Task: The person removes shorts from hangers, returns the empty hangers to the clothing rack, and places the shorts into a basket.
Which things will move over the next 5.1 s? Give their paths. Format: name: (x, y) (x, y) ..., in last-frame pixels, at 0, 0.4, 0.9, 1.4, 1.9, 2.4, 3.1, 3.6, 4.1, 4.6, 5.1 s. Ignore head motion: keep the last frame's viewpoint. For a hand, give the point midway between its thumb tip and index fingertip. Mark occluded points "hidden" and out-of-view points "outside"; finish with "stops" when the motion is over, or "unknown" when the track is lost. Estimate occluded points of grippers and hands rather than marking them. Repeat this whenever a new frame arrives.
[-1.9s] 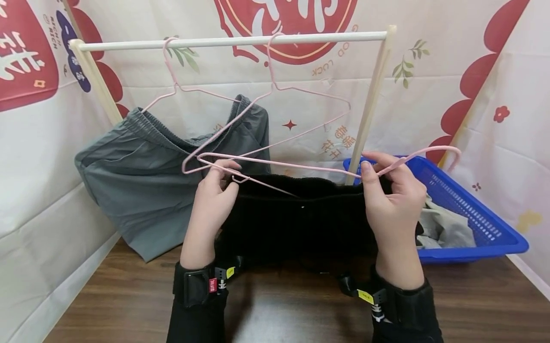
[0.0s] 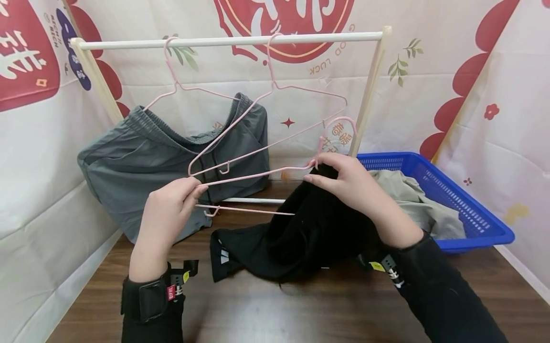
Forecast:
black shorts: (305, 233) (302, 234) (303, 238) (301, 241) stops
pink wire hanger: (297, 188) (281, 185) (262, 176) (246, 175) (243, 178) (240, 172) (264, 140) (277, 120) (290, 116) (301, 113) (304, 116)
left hand: (212, 192) (186, 193) (158, 192) (143, 194) (139, 196) (138, 192) (186, 175) (212, 164) (230, 157) (243, 150) (248, 150)
right hand: (316, 174) (312, 176) (318, 178) (326, 184) (332, 191) (336, 195) (331, 201) (328, 206) (334, 208) (336, 211) unknown

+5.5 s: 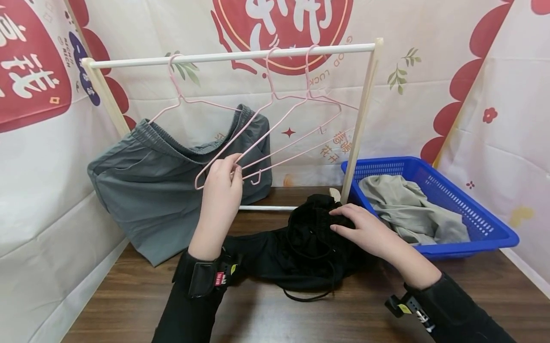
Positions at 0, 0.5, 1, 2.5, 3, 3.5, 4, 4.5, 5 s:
left hand: (250, 162) (249, 169) (245, 180) (276, 210) (292, 220) (305, 230) (300, 239) (294, 244) (293, 250)
right hand: (339, 219) (341, 219) (343, 217) (332, 215) (327, 214) (324, 221) (338, 217) (354, 217) (359, 225)

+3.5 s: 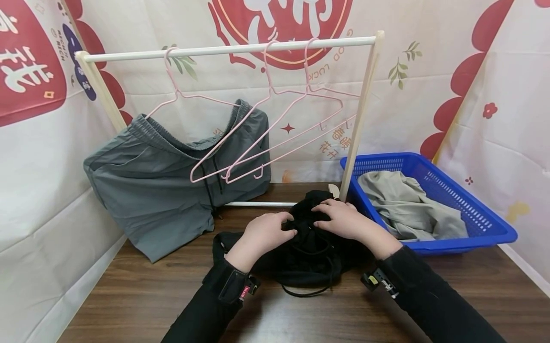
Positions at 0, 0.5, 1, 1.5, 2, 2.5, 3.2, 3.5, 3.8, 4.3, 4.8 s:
black shorts: (302, 247) (301, 246) (302, 247) (303, 247) (302, 247) (302, 241) (306, 224) (306, 215) (306, 207) (303, 205) (307, 211)
left hand: (304, 226) (298, 235) (293, 240) (291, 246) (277, 238) (270, 223) (266, 200) (263, 182) (259, 170) stops
right hand: (322, 217) (337, 213) (353, 213) (358, 221) (360, 219) (363, 208) (376, 180) (379, 166) (379, 153) (367, 151) (366, 157)

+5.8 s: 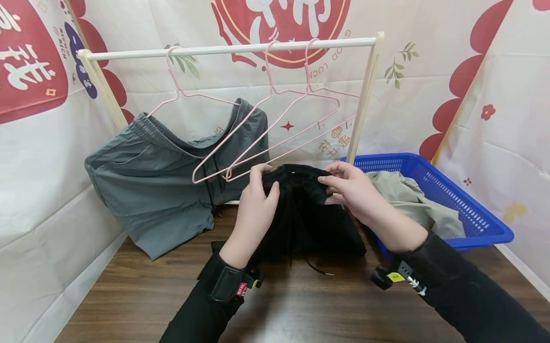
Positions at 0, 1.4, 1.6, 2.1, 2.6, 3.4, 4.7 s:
black shorts: (302, 217) (303, 221) (302, 222) (295, 209) (294, 201) (306, 182) (303, 185)
left hand: (284, 174) (295, 188) (293, 184) (284, 170) (281, 151) (290, 119) (242, 123)
right hand: (330, 176) (308, 189) (311, 188) (326, 198) (328, 202) (326, 202) (338, 197)

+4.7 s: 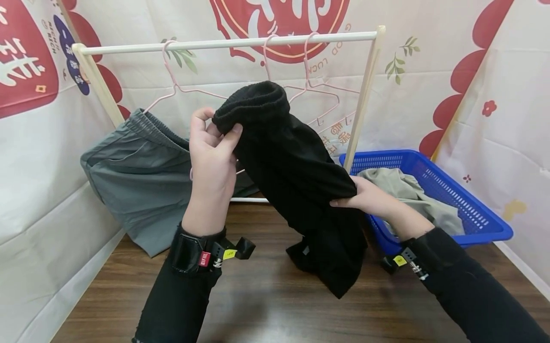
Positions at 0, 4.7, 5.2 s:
left hand: (240, 119) (285, 189) (287, 187)

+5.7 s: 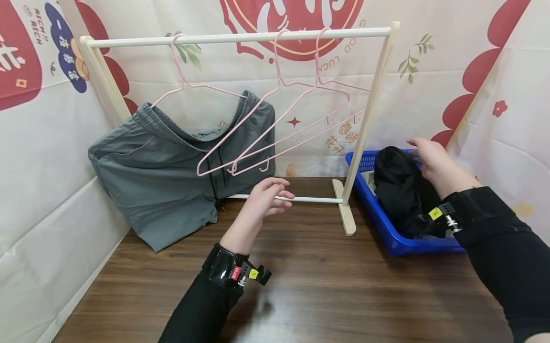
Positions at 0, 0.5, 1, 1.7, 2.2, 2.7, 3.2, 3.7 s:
left hand: (294, 184) (294, 184) (287, 182) (246, 173) (189, 155) (162, 143) (153, 133) (146, 129)

